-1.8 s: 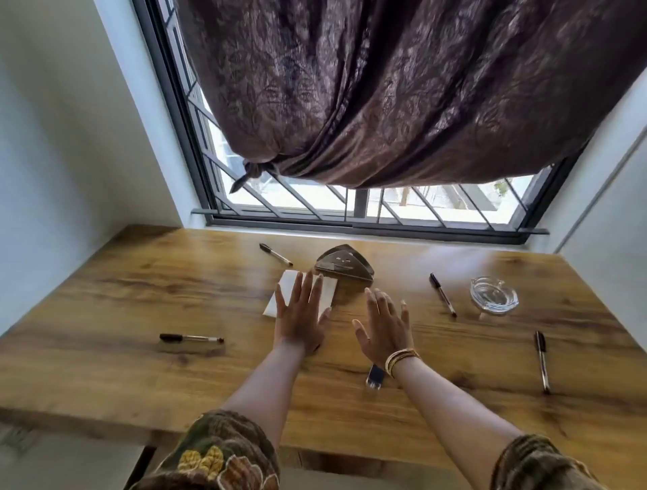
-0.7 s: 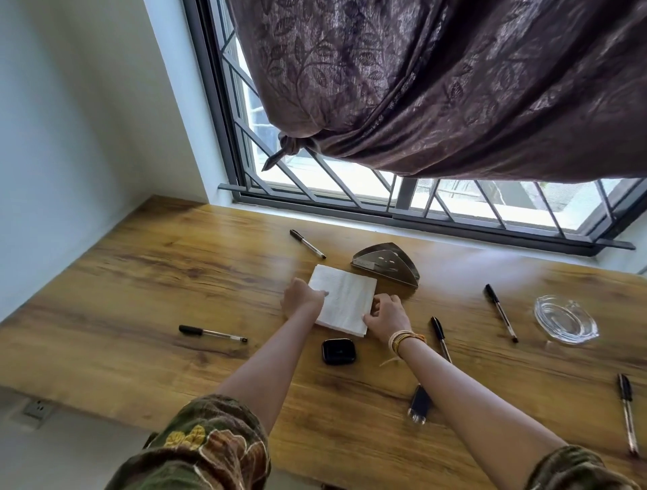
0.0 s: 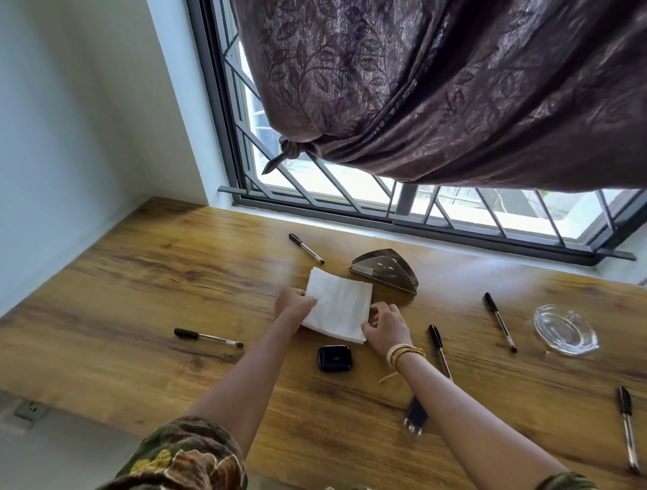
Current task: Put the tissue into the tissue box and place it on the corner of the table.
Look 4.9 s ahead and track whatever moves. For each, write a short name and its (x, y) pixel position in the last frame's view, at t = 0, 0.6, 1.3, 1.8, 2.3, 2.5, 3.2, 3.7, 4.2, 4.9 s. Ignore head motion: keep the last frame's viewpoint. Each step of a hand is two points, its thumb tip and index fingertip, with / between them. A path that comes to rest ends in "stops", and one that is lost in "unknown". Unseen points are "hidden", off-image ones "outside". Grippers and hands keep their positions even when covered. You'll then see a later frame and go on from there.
white tissue stack: (338, 305) (346, 277) (349, 298) (347, 299) (365, 286) (370, 278) (393, 233) (393, 235) (391, 248) (389, 255)
left hand: (316, 301)/(311, 306) (338, 281)/(338, 283) (334, 307)/(329, 293) (327, 273)/(348, 292) (346, 266)/(345, 271) (360, 270)/(341, 252) (377, 233)/(372, 228) (375, 239)/(370, 235) (365, 252)/(364, 252) (362, 272)/(359, 260)
right hand: (361, 321)/(372, 304) (366, 283)/(360, 297) (364, 306)/(363, 296) (350, 289)/(345, 287) (370, 283)/(359, 283) (373, 270)/(367, 278) (401, 246)/(402, 245) (405, 250)/(404, 250) (413, 279)/(411, 261) (399, 288)/(407, 280)

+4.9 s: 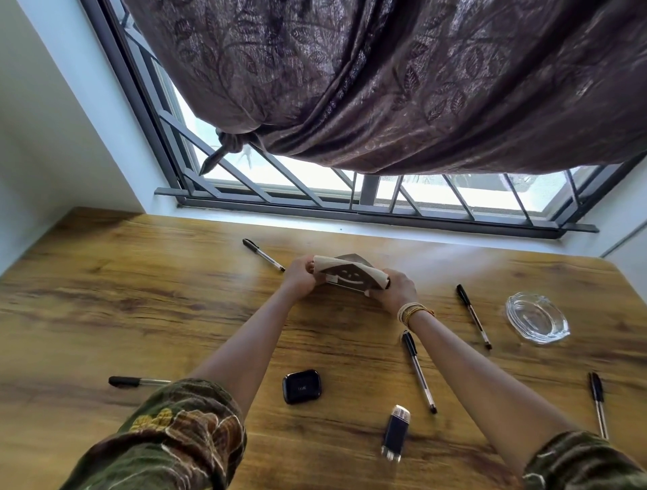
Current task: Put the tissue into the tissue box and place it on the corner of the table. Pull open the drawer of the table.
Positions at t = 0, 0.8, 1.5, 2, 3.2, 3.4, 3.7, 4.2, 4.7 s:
white tissue stack: (351, 268) (343, 267) (270, 290) (125, 268) (32, 225) (33, 228) (41, 231) stops
triangular metal tissue holder: (350, 275) (346, 288) (269, 317) (99, 283) (30, 226) (34, 228) (45, 232) (49, 239) (49, 239)
left hand: (327, 278)/(323, 264) (321, 290)/(314, 281) (249, 322)/(246, 325) (95, 296)/(92, 302) (34, 247)/(25, 254) (38, 251)/(23, 259) (42, 259)/(28, 256) (63, 298)/(72, 282) (94, 387)/(105, 363)
right hand: (368, 292)/(375, 281) (364, 295)/(372, 286) (301, 304)/(306, 298) (148, 275)/(162, 270) (89, 260)/(94, 241) (89, 267)/(95, 252) (94, 273)/(102, 257) (132, 306)/(140, 297) (185, 359)/(183, 360)

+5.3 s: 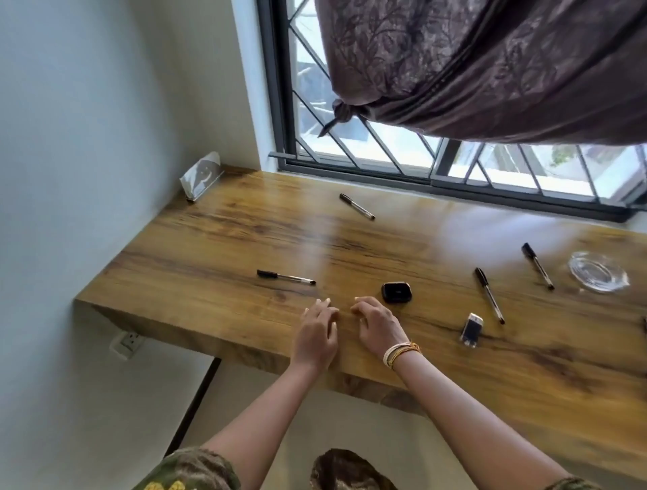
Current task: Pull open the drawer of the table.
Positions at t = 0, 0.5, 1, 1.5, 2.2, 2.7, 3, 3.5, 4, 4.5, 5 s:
wooden drawer: (485, 429) (485, 429) (560, 440) (574, 457) outside outside outside outside outside stops
left hand: (332, 323)/(334, 308) (385, 365)/(375, 333) (401, 386)/(399, 350) (402, 384)/(401, 350) (452, 483)/(442, 454) outside outside outside outside outside (412, 418)/(395, 372)
right hand: (365, 317)/(352, 308) (416, 412)/(408, 402) (515, 434)/(472, 411) (525, 459)/(469, 435) (469, 468)/(472, 453) outside outside outside outside outside (447, 415)/(463, 384)

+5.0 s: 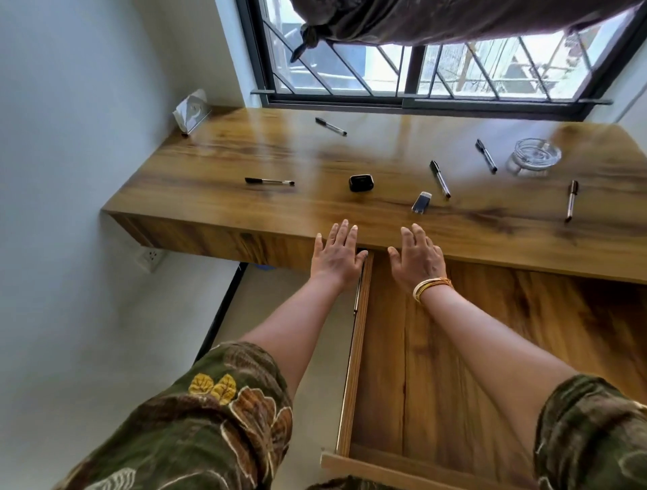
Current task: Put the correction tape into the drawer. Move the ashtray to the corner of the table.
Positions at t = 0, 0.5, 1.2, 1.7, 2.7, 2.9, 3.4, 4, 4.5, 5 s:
dark blue correction tape: (422, 202) (420, 200) (397, 262) (387, 281) hidden hidden hidden (383, 276) (383, 276) hidden
left hand: (363, 249)/(352, 225) (380, 241)/(361, 217) (372, 254)/(370, 222) (371, 256)/(369, 221) (312, 280)/(310, 252) (279, 286)/(276, 261) (295, 232)/(293, 212) (338, 177)/(340, 165) (379, 159)/(381, 146) (417, 152)/(418, 137)
right hand: (392, 251)/(406, 230) (408, 201)/(437, 198) (389, 266)/(399, 258) (380, 284)/(399, 275) (366, 289)/(371, 277) (360, 292)/(367, 286) (357, 231)/(365, 232) (377, 183)/(378, 187) (429, 158)/(431, 161) (507, 141)/(539, 152)

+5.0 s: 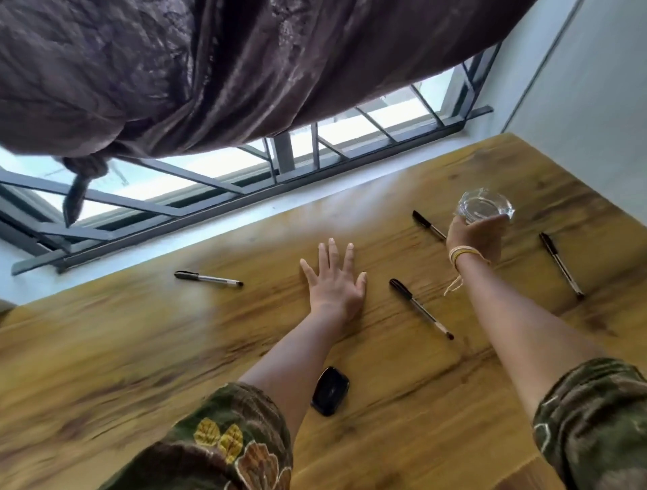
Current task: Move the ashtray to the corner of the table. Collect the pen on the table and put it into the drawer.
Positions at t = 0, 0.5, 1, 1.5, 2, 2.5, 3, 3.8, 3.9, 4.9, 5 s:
clear glass ashtray: (484, 207) (482, 209) (371, 224) (194, 330) outside outside outside outside stops
black-capped pen: (160, 483) (160, 483) (160, 483) (160, 483) (160, 483) (160, 483) (160, 483) (160, 483) (160, 483) (137, 431) (129, 417)
left hand: (363, 272)/(347, 243) (361, 254)/(352, 228) (331, 247)/(333, 244) (157, 354)/(159, 339) outside outside outside outside outside (123, 437)/(124, 418) (135, 428)/(135, 414)
right hand: (463, 218)/(502, 219) (497, 219)/(515, 221) (395, 229)/(398, 212) (197, 329)/(196, 316) (15, 423)/(38, 413) (21, 411)/(39, 431) (12, 417)/(39, 430) outside/(39, 438) (4, 453)/(35, 452) (99, 420)/(113, 413) (89, 413)/(102, 406)

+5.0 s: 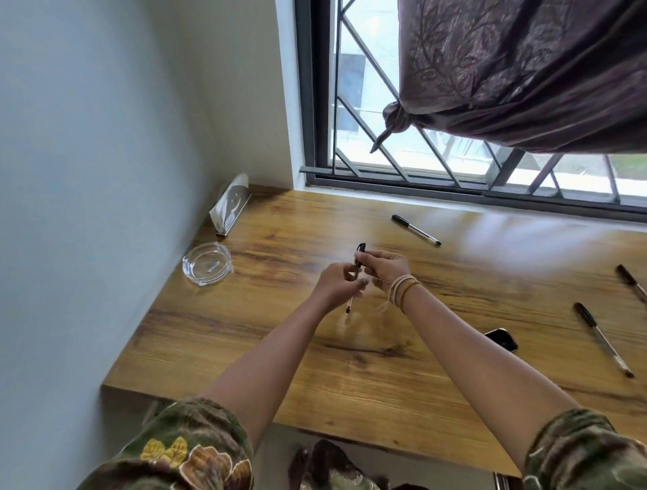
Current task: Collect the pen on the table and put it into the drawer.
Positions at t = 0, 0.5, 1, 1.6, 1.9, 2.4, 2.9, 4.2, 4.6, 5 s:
black-capped pen: (355, 277) (351, 260) (351, 255) (385, 261) (408, 275) (446, 283) (446, 287) (480, 280) (491, 278) (493, 279)
black-capped pen: (417, 230) (417, 230) (399, 234) (401, 257) (424, 273) (466, 284) (468, 288) (506, 280) (518, 276) (520, 276)
black-capped pen: (604, 339) (604, 339) (604, 339) (604, 339) (604, 339) (604, 339) (601, 336) (517, 280) (528, 276) (529, 275)
black-capped pen: (633, 283) (633, 283) (633, 283) (633, 283) (633, 283) (633, 283) (633, 283) (633, 283) (633, 283) (616, 279)
left hand: (364, 282)/(362, 276) (356, 259)/(357, 257) (359, 249)/(358, 246) (398, 257)/(396, 254) (424, 273)/(425, 272) (467, 282)/(468, 279) (470, 287)/(468, 285) (515, 279)/(512, 277) (526, 277)/(526, 276) (527, 276)/(523, 275)
right hand: (353, 256)/(359, 256) (400, 237)/(410, 229) (413, 241)/(413, 242) (393, 270)/(402, 268) (418, 285)/(427, 283) (541, 306)/(542, 305) (569, 328)/(593, 329) (517, 272)/(515, 269) (616, 285)/(616, 280) (629, 294)/(625, 292)

